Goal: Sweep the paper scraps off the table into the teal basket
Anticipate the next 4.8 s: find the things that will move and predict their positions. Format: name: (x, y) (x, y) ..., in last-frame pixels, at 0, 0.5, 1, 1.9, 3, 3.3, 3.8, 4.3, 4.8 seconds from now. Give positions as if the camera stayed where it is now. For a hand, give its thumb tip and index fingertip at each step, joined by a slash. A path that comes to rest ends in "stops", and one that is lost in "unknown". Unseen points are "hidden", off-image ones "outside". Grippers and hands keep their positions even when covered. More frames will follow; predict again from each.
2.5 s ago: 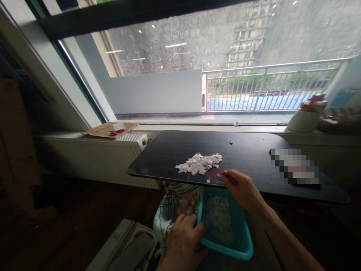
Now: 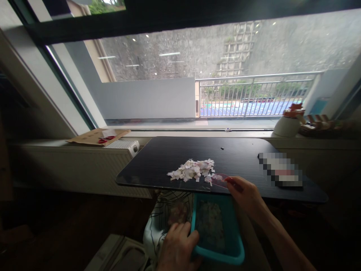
teal plastic basket: (217, 228) (228, 234) (229, 234) (226, 237) (225, 232) stops
pink transparent protractor: (220, 180) (209, 179) (212, 176) (201, 187) (207, 180) (218, 179) (225, 177) (212, 176) (211, 181)
white bin with plaid liner: (169, 218) (177, 219) stops
left hand: (196, 251)/(195, 246) (209, 261)/(205, 247) (209, 262)/(205, 249) (209, 261)/(204, 248) (207, 261)/(203, 250) (206, 259)/(203, 250) stops
right hand: (228, 183)/(224, 182) (218, 179)/(214, 180) (218, 179)/(214, 179) (211, 187)/(206, 188) (215, 181)/(210, 181) (226, 181)/(223, 181) (231, 180)/(228, 180) (222, 179)/(218, 179) (220, 182)/(216, 183)

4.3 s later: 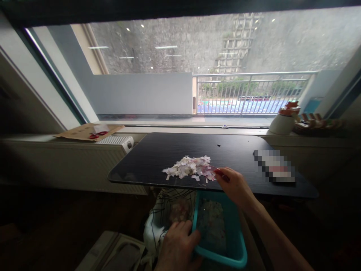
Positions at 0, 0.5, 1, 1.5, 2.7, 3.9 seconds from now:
pink transparent protractor: (208, 172) (207, 177) (212, 176) (211, 177) (209, 178) (202, 182)
right hand: (217, 175)/(213, 175) (216, 179)/(212, 179) (219, 181)/(214, 178) (219, 181)/(215, 180) (220, 183)/(215, 181) (211, 186)/(206, 187)

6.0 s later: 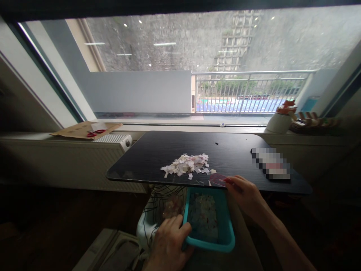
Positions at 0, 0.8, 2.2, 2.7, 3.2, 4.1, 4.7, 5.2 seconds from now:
teal plastic basket: (208, 219) (210, 219) (216, 224) (215, 223) stops
pink transparent protractor: (218, 179) (216, 174) (210, 175) (216, 173) (218, 173) (223, 169) (229, 172) (232, 168)
left hand: (190, 239)/(188, 237) (189, 241)/(189, 238) (196, 248)/(195, 240) (194, 245)/(193, 241) (194, 245)/(193, 240) stops
right hand: (228, 184)/(224, 185) (224, 176)/(221, 176) (219, 178)/(216, 179) (222, 176)/(219, 176) (225, 175)/(222, 176) (231, 173)/(228, 174) (237, 174)/(234, 174) (239, 172)/(237, 171)

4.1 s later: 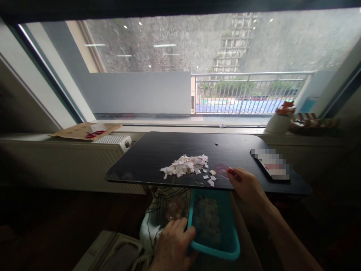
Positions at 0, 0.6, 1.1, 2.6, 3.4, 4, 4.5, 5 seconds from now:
pink transparent protractor: (222, 170) (228, 173) (231, 169) (230, 175) (225, 172) (228, 168) (226, 175) (226, 180)
right hand: (230, 174)/(227, 175) (236, 175)/(234, 175) (238, 173)/(236, 172) (237, 178)/(237, 175) (229, 175)/(228, 174) (233, 172)/(232, 170) (230, 179)/(228, 177) (233, 181)/(231, 179)

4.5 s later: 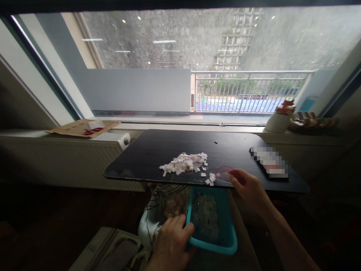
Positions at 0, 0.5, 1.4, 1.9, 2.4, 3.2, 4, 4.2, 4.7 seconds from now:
teal plastic basket: (211, 220) (210, 219) (208, 218) (208, 218) (209, 219) (209, 217) (240, 230) (248, 234) (246, 232)
pink transparent protractor: (225, 173) (224, 178) (220, 179) (218, 175) (214, 172) (222, 176) (226, 176) (221, 182) (214, 169)
white bin with plaid liner: (164, 211) (164, 211) (164, 211) (164, 211) (164, 211) (164, 211) (187, 211) (196, 210) (194, 211)
left hand: (191, 239)/(191, 236) (191, 240)/(191, 237) (190, 238)/(188, 235) (189, 239)/(188, 236) (189, 239)/(188, 237) (189, 238)/(189, 236) (220, 260)/(213, 244) (228, 262)/(222, 241) (226, 262)/(220, 240)
right hand: (229, 176)/(226, 174) (232, 179)/(229, 177) (227, 180)/(224, 178) (228, 179)/(224, 177) (221, 175)/(219, 173) (229, 178)/(227, 176) (235, 182)/(231, 179) (234, 186)/(229, 184) (223, 171)/(217, 171)

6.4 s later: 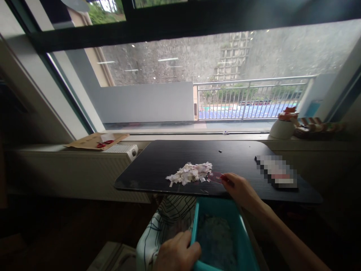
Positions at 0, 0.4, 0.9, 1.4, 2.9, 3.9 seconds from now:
teal plastic basket: (222, 237) (228, 238) (217, 234) stops
pink transparent protractor: (216, 177) (210, 180) (220, 177) (219, 175) (200, 166) (210, 181)
white bin with plaid liner: (169, 228) (176, 224) (168, 223) stops
left hand: (199, 262)/(194, 258) (208, 268)/(202, 254) (195, 262)/(193, 257) (194, 259)/(193, 257) (197, 262)/(194, 251) (197, 260)/(195, 253)
right hand: (223, 181)/(220, 181) (219, 181)/(215, 181) (225, 179)/(222, 178) (225, 180)/(222, 178) (204, 170)/(201, 168) (216, 182)/(214, 180)

